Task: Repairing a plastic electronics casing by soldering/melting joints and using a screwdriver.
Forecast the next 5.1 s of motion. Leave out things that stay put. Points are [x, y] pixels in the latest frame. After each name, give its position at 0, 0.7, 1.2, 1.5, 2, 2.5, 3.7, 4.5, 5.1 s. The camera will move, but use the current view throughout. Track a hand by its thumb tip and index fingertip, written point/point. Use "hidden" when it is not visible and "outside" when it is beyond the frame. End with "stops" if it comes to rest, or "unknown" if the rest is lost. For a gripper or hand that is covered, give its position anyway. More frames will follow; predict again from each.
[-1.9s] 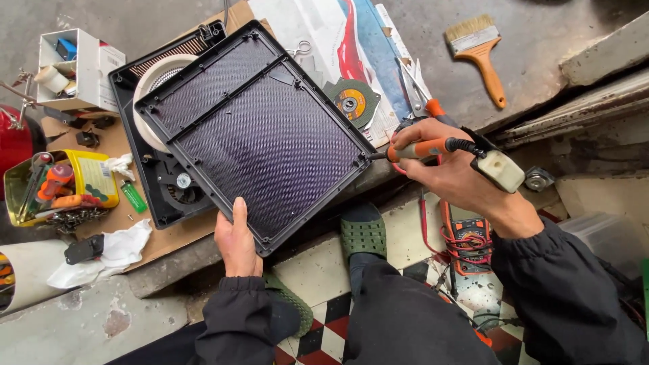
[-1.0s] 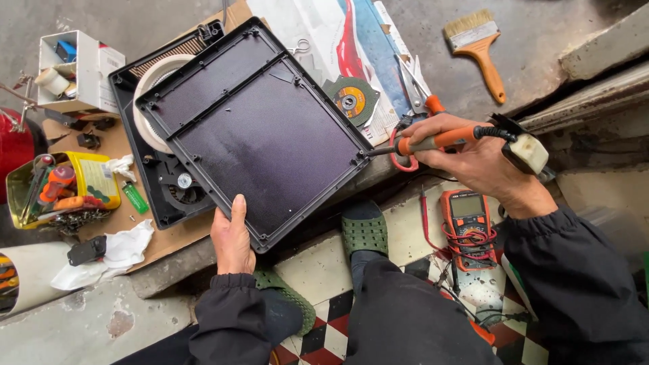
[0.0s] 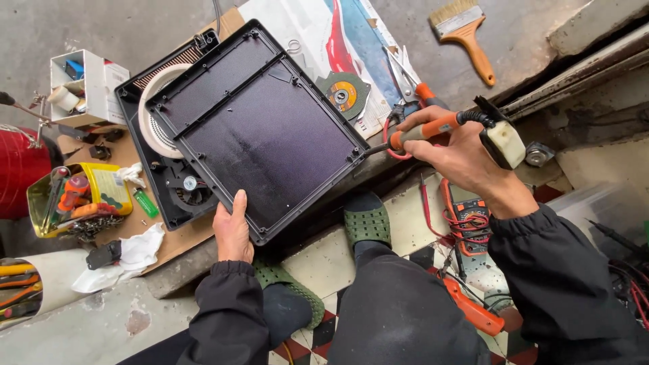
orange and grey soldering iron: [422, 132] [422, 121] [421, 120] [421, 118] [419, 114] [424, 115] [428, 118] [438, 116] [438, 117]
left hand: [241, 191]/[235, 191] [246, 190]/[213, 186] stops
right hand: [402, 144]/[397, 126] [399, 131]/[403, 120] [388, 134]/[392, 122] [389, 132]/[392, 120] [388, 126]/[391, 115] [389, 124]/[393, 113] [399, 124]/[403, 117] [409, 119]/[415, 114] [409, 120]/[415, 117]

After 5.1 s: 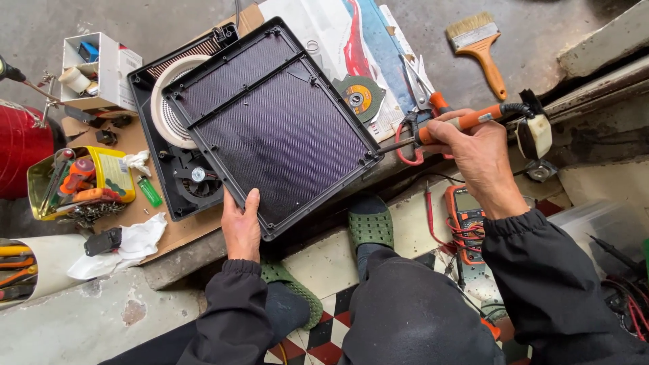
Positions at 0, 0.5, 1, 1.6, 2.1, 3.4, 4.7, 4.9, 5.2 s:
black plastic casing cover with dark panel: [274, 128] [273, 128] [273, 129] [273, 129] [273, 129] [279, 129] [258, 127] stops
orange and grey soldering iron: [456, 124] [460, 130] [465, 135] [465, 135] [465, 136] [463, 186] [436, 149] [439, 150] [438, 141]
left hand: [256, 185]/[223, 177] [257, 186]/[224, 176] [258, 186]/[225, 178] [259, 187]/[225, 177] [260, 186]/[226, 176] [262, 197]/[273, 194] [254, 196]/[260, 199] stops
right hand: [428, 125]/[433, 123] [430, 128]/[434, 127] [434, 131]/[438, 130] [433, 132]/[437, 129] [433, 132]/[438, 130] [443, 183]/[455, 173] [408, 139]/[425, 139] [413, 139]/[428, 139] [405, 136]/[422, 132]

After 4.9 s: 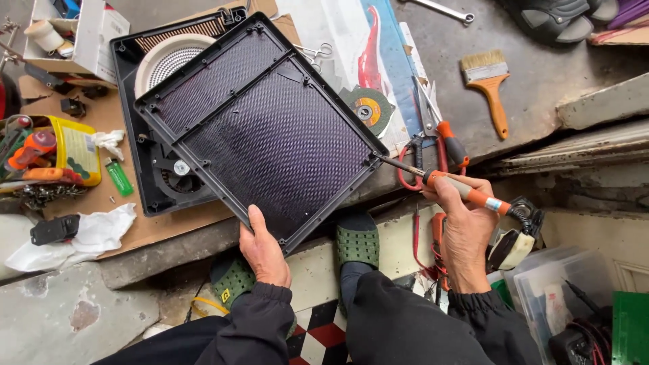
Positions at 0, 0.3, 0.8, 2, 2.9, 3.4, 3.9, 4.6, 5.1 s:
orange and grey soldering iron: [459, 190] [459, 180] [464, 175] [465, 162] [463, 161] [465, 159] [466, 158] [466, 155] [487, 168]
left hand: [252, 205]/[251, 205] [252, 204]/[249, 205] [251, 204]/[246, 205] [254, 205]/[253, 206] [249, 199]/[246, 200] stops
right hand: [435, 174]/[448, 175] [427, 169]/[442, 167] [432, 169]/[446, 163] [434, 162]/[446, 151] [435, 165]/[440, 151] [436, 166]/[439, 148] [436, 164]/[439, 146] [433, 162]/[443, 161] [451, 168]/[457, 160]

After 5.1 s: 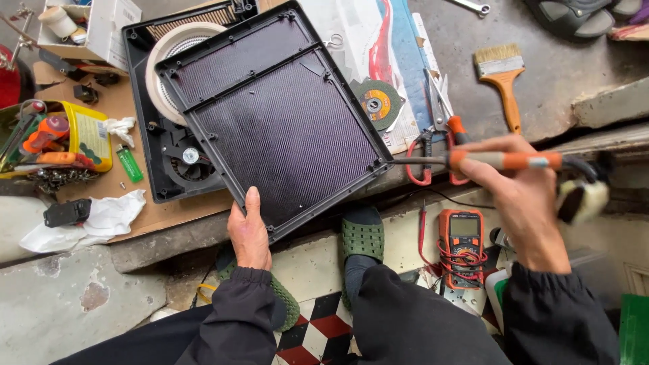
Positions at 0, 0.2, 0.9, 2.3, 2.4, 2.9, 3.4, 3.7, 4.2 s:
black plastic casing cover with dark panel: [276, 122] [278, 118] [251, 121] [242, 124] stops
orange and grey soldering iron: [495, 160] [501, 166] [406, 143] [313, 217] [310, 219] [293, 219] [287, 222] [286, 228] [284, 230]
left hand: [250, 190]/[250, 186] [251, 190]/[254, 187] [201, 221]/[206, 212] [240, 255]/[235, 244] [240, 256]/[234, 244] [220, 258]/[199, 246] [225, 250]/[223, 244] [224, 248]/[223, 245] [219, 253]/[206, 246]
right hand: [457, 159]/[464, 151] [466, 159]/[476, 149] [381, 148]/[389, 144] [288, 219]/[295, 212] [283, 222]/[290, 214] [266, 221]/[272, 215] [261, 225]/[268, 218] [259, 233]/[267, 222] [259, 234]/[265, 221]

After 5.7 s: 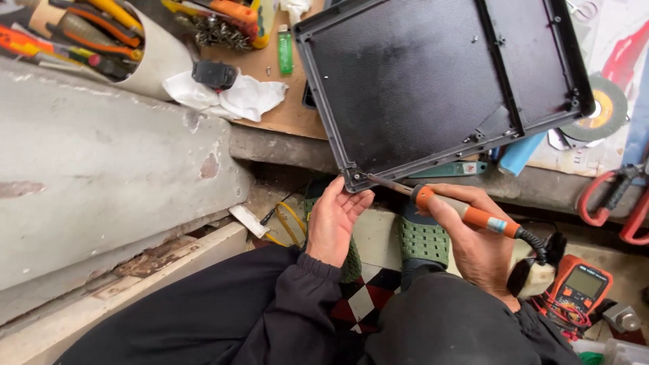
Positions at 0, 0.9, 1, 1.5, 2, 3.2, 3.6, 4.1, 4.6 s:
black plastic casing cover with dark panel: [438, 69] [470, 45] [479, 37] [475, 33] [453, 26] stops
orange and grey soldering iron: [458, 209] [532, 202] [553, 204] [616, 185] outside outside outside outside [648, 74]
left hand: [342, 179]/[353, 175] [369, 166]/[377, 160] [383, 165]/[390, 160] [440, 177]/[440, 170] [485, 165]/[476, 180] [489, 162]/[487, 170] stops
right hand: [425, 199]/[433, 187] [514, 182]/[518, 170] [536, 186]/[538, 175] [581, 169]/[586, 162] [615, 105]/[645, 100] [623, 89]/[639, 84] [620, 85]/[623, 88] [623, 93]/[633, 89] [614, 76]/[591, 93]

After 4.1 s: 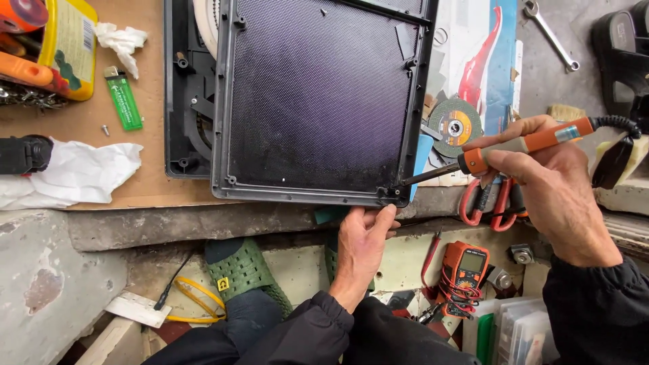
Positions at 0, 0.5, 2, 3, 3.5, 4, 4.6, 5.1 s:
black plastic casing cover with dark panel: [327, 61] [326, 62] [324, 64] [323, 69] [323, 67] [324, 65] [331, 84] [332, 74]
orange and grey soldering iron: [517, 147] [509, 135] [504, 111] [457, 91] [460, 97] [480, 88] [571, 291] [516, 269]
left hand: [392, 209]/[389, 203] [392, 209]/[391, 207] [393, 208]/[395, 212] [391, 207]/[394, 212] [390, 207]/[390, 216] [388, 208]/[388, 209] [352, 212]/[360, 196] [356, 213]/[361, 201]
right hand: [492, 148]/[498, 145] [483, 135]/[468, 150] [483, 120]/[475, 124] [440, 106]/[431, 111] [441, 114]/[437, 113] [458, 105]/[464, 86] [545, 277]/[573, 273] [496, 256]/[524, 261]

